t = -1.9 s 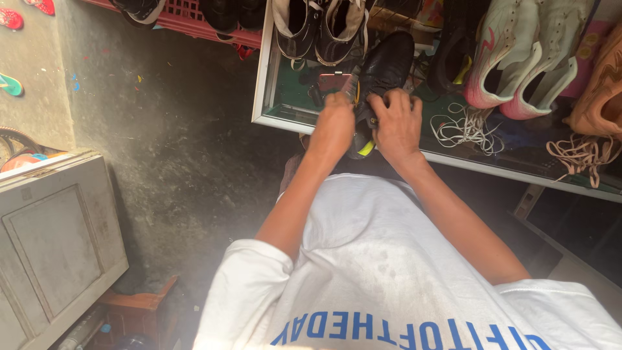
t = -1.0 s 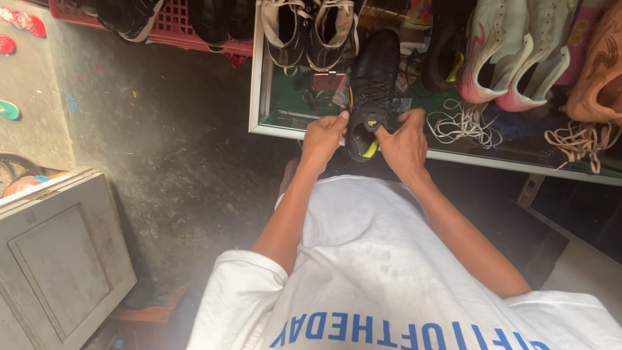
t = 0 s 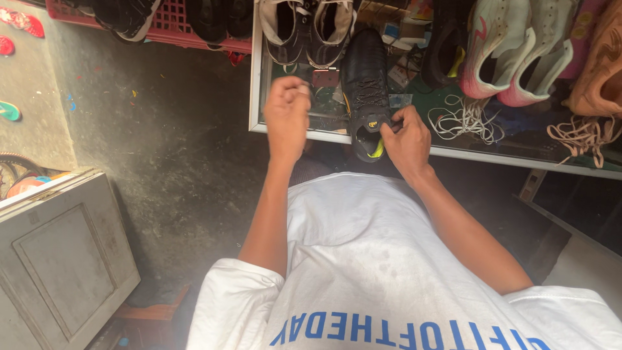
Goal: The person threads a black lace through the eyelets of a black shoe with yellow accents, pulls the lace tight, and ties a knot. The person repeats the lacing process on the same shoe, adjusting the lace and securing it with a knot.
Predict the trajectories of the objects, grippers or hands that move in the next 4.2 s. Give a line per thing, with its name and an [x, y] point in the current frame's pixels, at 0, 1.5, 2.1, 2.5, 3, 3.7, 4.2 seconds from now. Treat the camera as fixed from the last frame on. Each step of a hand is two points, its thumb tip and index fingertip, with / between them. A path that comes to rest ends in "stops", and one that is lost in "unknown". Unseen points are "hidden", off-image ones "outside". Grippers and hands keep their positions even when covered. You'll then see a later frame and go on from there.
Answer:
black shoelace: [367, 93] [380, 89] [390, 99] [396, 95] [387, 94] [392, 99] hidden
left hand: [302, 86]/[301, 82] [370, 104]/[364, 98] [384, 104]/[387, 96] [391, 97]/[392, 88] [387, 108]/[384, 106] [394, 102]/[392, 98] [402, 104]/[397, 99]
right hand: [384, 125]/[396, 121] [399, 128]/[397, 123] [408, 115]/[397, 113] [402, 117]/[394, 114] [397, 123]/[389, 120] [399, 123]/[411, 115] [405, 122]/[411, 116]

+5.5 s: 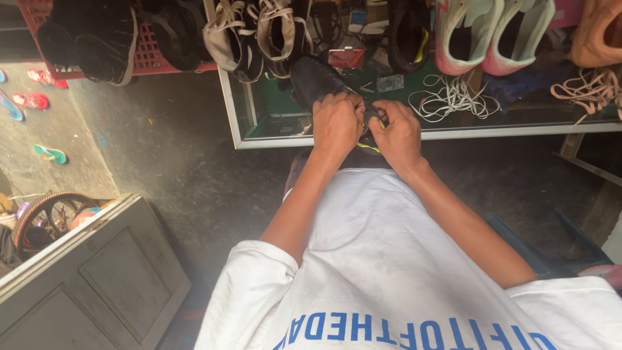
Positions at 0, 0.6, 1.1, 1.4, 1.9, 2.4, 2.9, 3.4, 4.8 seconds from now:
black shoelace: hidden [356, 100] [353, 90] [350, 95] [354, 97] [350, 98] [348, 97] [343, 98] [335, 104]
right hand: [375, 120]/[377, 105] [373, 119]/[372, 109] [377, 118]/[375, 108] [369, 124]/[365, 114] [370, 119]/[368, 114] [371, 117]/[371, 112] [371, 118]/[370, 113] [372, 118]/[368, 114] [368, 115]/[364, 114]

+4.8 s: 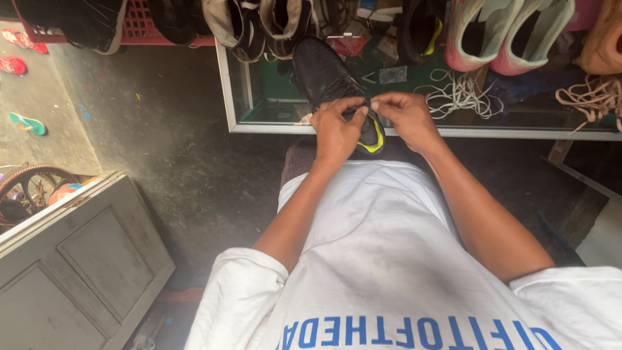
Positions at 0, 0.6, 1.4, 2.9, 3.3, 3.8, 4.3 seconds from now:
left hand: [366, 110]/[364, 103] [360, 110]/[360, 103] [353, 108]/[355, 106] stops
right hand: [375, 106]/[371, 104] [370, 117]/[370, 107] [368, 118]/[367, 110] [369, 113]/[369, 109] stops

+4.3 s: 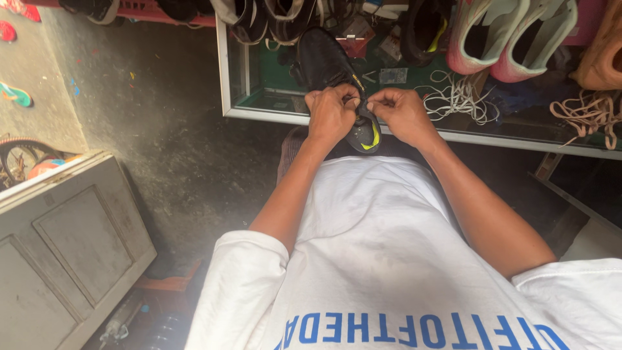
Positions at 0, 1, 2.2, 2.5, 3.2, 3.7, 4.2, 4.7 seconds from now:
black shoe with yellow accents: [338, 90] [346, 86] [357, 95] [359, 97] [367, 98] [357, 102] [356, 100] [354, 93]
black shoelace: [344, 83] [357, 82] [361, 101] [357, 108] [367, 106] [367, 104] [370, 107] [369, 100]
left hand: [356, 101]/[358, 99] [365, 102]/[364, 98] [362, 108]/[363, 99] [356, 117]/[354, 108] [363, 118]/[360, 110] [365, 117]/[360, 107] [365, 110]/[365, 106] [364, 105]/[365, 100]
right hand: [369, 106]/[368, 104] [362, 134]/[371, 117] [377, 113]/[372, 117] [373, 114]/[367, 117] [381, 116]/[375, 117] [382, 106]/[379, 114] [387, 107]/[383, 108] [383, 103]/[383, 104]

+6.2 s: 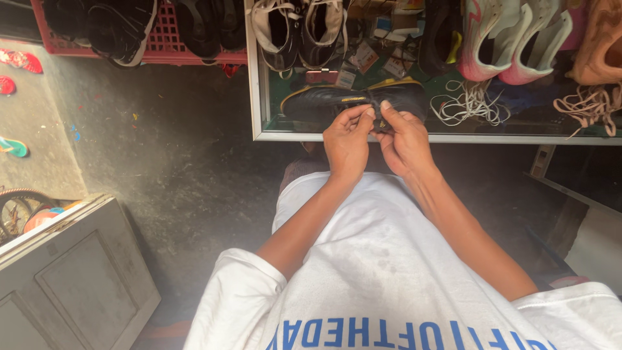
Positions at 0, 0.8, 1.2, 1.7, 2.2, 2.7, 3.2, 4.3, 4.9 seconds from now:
black shoe with yellow accents: [356, 104] [376, 97] [378, 96] [384, 96] [359, 123] [353, 138] [366, 123] [357, 117] [353, 113]
black shoelace: [374, 109] [380, 105] [381, 103] [386, 103] [360, 114] [351, 135] [366, 120] [362, 104] [359, 101]
left hand: [371, 111]/[371, 106] [382, 115]/[377, 107] [383, 113]/[380, 107] [386, 102]/[386, 96] [368, 74]/[368, 75] outside [370, 88]/[355, 95] [333, 32]/outside [367, 121]/[367, 115]
right hand: [388, 101]/[381, 111] [398, 106]/[392, 121] [397, 106]/[391, 119] [395, 103]/[386, 115] [372, 119]/[369, 116] [375, 130]/[367, 133] [387, 122]/[381, 125] [387, 135]/[388, 129] [384, 132]/[384, 123]

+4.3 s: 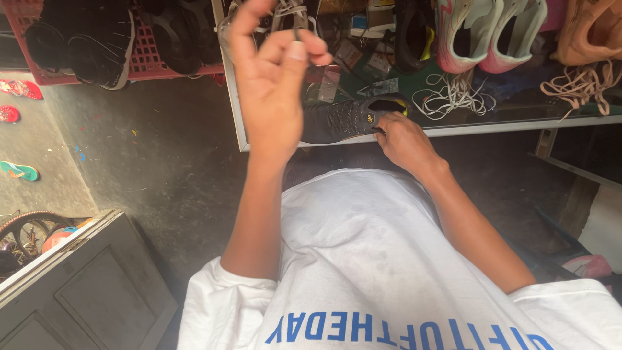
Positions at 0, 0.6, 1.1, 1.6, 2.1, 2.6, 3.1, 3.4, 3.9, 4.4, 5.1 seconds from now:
black shoelace: [340, 115] [344, 106] [346, 108] [354, 107] [354, 106] [352, 105] [355, 99] [356, 100] [354, 105] stops
left hand: [303, 47]/[277, 9] [354, 125]/[354, 119] [344, 130]/[354, 122] [356, 126]/[356, 122] [355, 128]/[355, 126] [359, 132]/[357, 127] [351, 119]/[356, 118] [353, 118]/[356, 117] [355, 124]/[355, 122] [353, 123]/[356, 119] [349, 134]/[353, 124]
right hand: [377, 136]/[378, 130] [373, 133]/[374, 124] [372, 134]/[374, 123] [375, 131]/[372, 124] [371, 131]/[373, 120] [369, 134]/[370, 130] [367, 129]/[373, 114] [364, 125]/[374, 109] [367, 132]/[368, 124] [365, 129]/[365, 128] [364, 133]/[362, 129]

